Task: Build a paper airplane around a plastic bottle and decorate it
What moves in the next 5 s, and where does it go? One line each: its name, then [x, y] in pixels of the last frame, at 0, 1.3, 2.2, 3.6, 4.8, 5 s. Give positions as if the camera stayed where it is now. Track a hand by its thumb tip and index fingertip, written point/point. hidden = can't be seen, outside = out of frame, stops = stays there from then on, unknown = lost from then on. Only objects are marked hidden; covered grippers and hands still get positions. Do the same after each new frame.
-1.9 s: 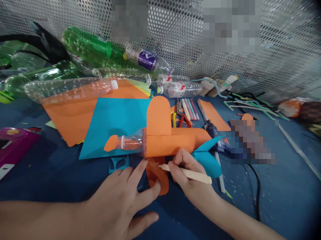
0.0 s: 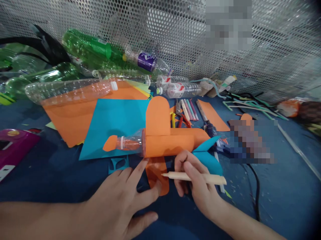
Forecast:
cream-colored marker pen: [195, 177] [184, 175] [184, 176] [188, 171] [191, 172] [190, 175]
right hand: [182, 159]/[178, 172] [166, 165]/[177, 175] [165, 164]/[177, 174] [172, 158]/[182, 170] [175, 159]/[185, 171] [173, 163]/[184, 174]

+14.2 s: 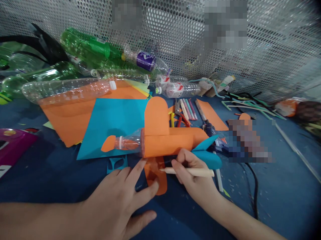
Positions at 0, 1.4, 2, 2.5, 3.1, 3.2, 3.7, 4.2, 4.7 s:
cream-colored marker pen: [188, 172] [189, 172] [210, 199] outside outside outside outside outside [188, 212]
orange and blue paper-covered bottle airplane: [162, 143] [162, 143] [162, 143] [162, 143] [164, 142] [163, 141] [169, 118] [153, 101] [155, 118]
left hand: [150, 209]/[157, 183] [150, 211]/[158, 184] [149, 209]/[158, 183] [145, 148]/[155, 140] [209, 142]/[189, 130] [206, 146]/[192, 131] [198, 102]/[189, 82] [148, 80]/[146, 89] [148, 118]/[141, 121]
right hand: [171, 160]/[183, 170] [173, 160]/[185, 171] [198, 183]/[196, 191] unknown

